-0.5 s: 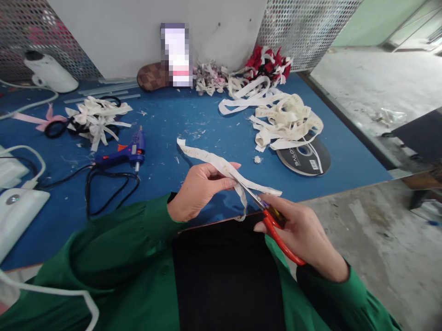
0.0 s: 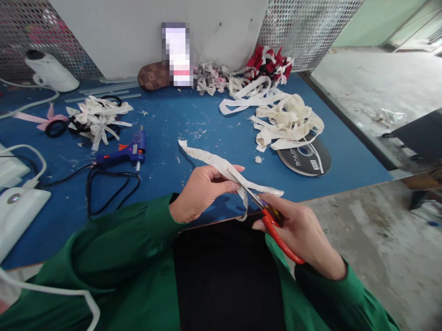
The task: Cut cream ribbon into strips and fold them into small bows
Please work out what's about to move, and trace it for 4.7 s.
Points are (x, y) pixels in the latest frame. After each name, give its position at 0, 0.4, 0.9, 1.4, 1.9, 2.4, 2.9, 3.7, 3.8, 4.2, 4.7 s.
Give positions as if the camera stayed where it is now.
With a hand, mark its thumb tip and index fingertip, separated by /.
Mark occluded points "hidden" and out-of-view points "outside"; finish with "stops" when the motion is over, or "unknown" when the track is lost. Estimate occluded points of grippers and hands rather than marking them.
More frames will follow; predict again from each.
left hand: (244, 185)/(245, 171) (238, 172)/(240, 166) (240, 173)/(239, 166) (240, 178)/(241, 166) (241, 181)/(242, 165) (243, 185)/(243, 168) (242, 184)/(243, 168) (238, 174)/(237, 164) (237, 173)/(236, 164) (239, 176)/(239, 164) (240, 178)/(241, 165)

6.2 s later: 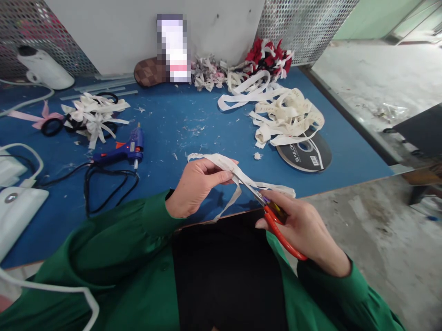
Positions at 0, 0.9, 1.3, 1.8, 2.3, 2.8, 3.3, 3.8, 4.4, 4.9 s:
left hand: (238, 173)/(238, 165) (241, 180)/(242, 163) (241, 181)/(243, 165) (231, 163)/(237, 163) (238, 173)/(240, 163) (238, 174)/(239, 164) (240, 177)/(241, 165) (239, 175)/(241, 164) stops

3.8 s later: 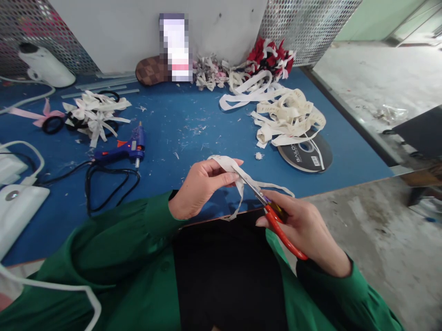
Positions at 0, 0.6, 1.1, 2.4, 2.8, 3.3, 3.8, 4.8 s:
red and yellow handled scissors: (269, 204) (270, 204) (268, 204) (269, 205) (267, 203) (263, 166) (232, 147) (237, 152)
cream ribbon strip: (238, 173) (239, 172) (239, 173) (239, 174) (239, 174) (232, 142) (202, 131) (210, 137)
left hand: (242, 174)/(244, 163) (239, 168)/(240, 162) (240, 171)/(241, 158) (233, 162)/(238, 162) (239, 169)/(239, 159) (229, 131)/(226, 118) (198, 122)/(196, 114) (205, 127)/(202, 118)
right hand: (255, 218)/(254, 194) (254, 218)/(257, 195) (253, 216)/(254, 193) (255, 217)/(258, 196) (252, 214)/(256, 191) (247, 178)/(252, 161) (222, 156)/(223, 146) (225, 160)/(227, 153)

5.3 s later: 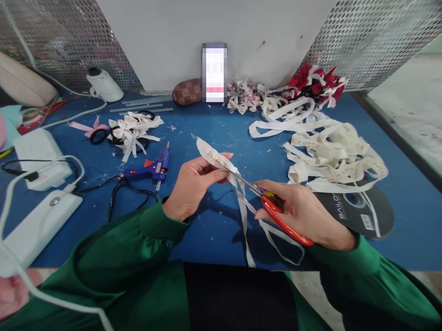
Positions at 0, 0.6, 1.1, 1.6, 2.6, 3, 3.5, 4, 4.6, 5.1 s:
cream ribbon strip: (238, 181) (238, 181) (238, 181) (238, 182) (241, 184) (241, 184) (242, 185) (241, 185) (243, 186) (244, 188)
left hand: (233, 172)/(231, 157) (235, 174)/(234, 159) (227, 164)/(229, 156) (225, 162)/(224, 157) (229, 168)/(226, 152) (230, 169)/(227, 153) (231, 169)/(229, 156) (225, 163)/(224, 155) (228, 167)/(227, 155) (231, 172)/(231, 157)

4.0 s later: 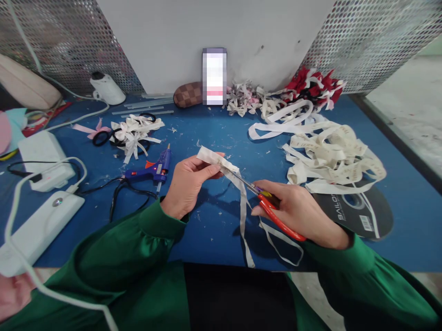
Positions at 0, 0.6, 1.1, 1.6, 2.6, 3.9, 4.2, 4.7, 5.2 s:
cream ribbon strip: (240, 186) (242, 187) (243, 189) (243, 188) (244, 191) stops
left hand: (225, 165)/(224, 156) (228, 169)/(227, 157) (230, 173)/(230, 158) (224, 164)/(225, 157) (228, 172)/(227, 156) (228, 171)/(227, 157) (227, 171)/(225, 156) (229, 175)/(228, 158) (227, 170)/(226, 156)
right hand: (249, 206)/(252, 193) (250, 208)/(252, 197) (249, 211)/(252, 199) (250, 207)/(251, 193) (249, 212)/(251, 195) (250, 210)/(254, 199) (250, 211)/(254, 198) (250, 210)/(255, 201) (249, 209)/(252, 193)

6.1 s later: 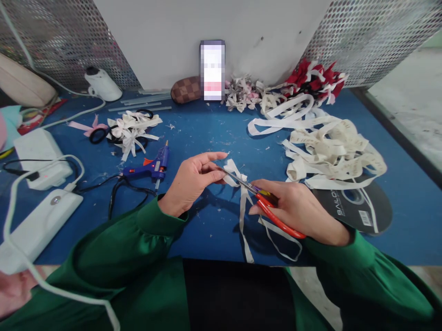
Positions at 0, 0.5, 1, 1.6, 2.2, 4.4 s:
red and yellow handled scissors: (261, 197) (278, 172) (274, 165) (260, 160) (222, 143) (226, 147)
cream ribbon strip: (244, 191) (243, 190) (245, 207) (251, 208) (243, 206) hidden
left hand: (228, 172)/(228, 156) (211, 158)/(207, 143) (249, 201)/(253, 194) (247, 200)/(242, 200) (234, 186)/(231, 190) (233, 182)/(232, 182)
right hand: (249, 205)/(252, 195) (260, 184)/(266, 162) (262, 174)/(271, 154) (255, 170)/(264, 150) (217, 139)/(220, 134) (274, 90)/(279, 84)

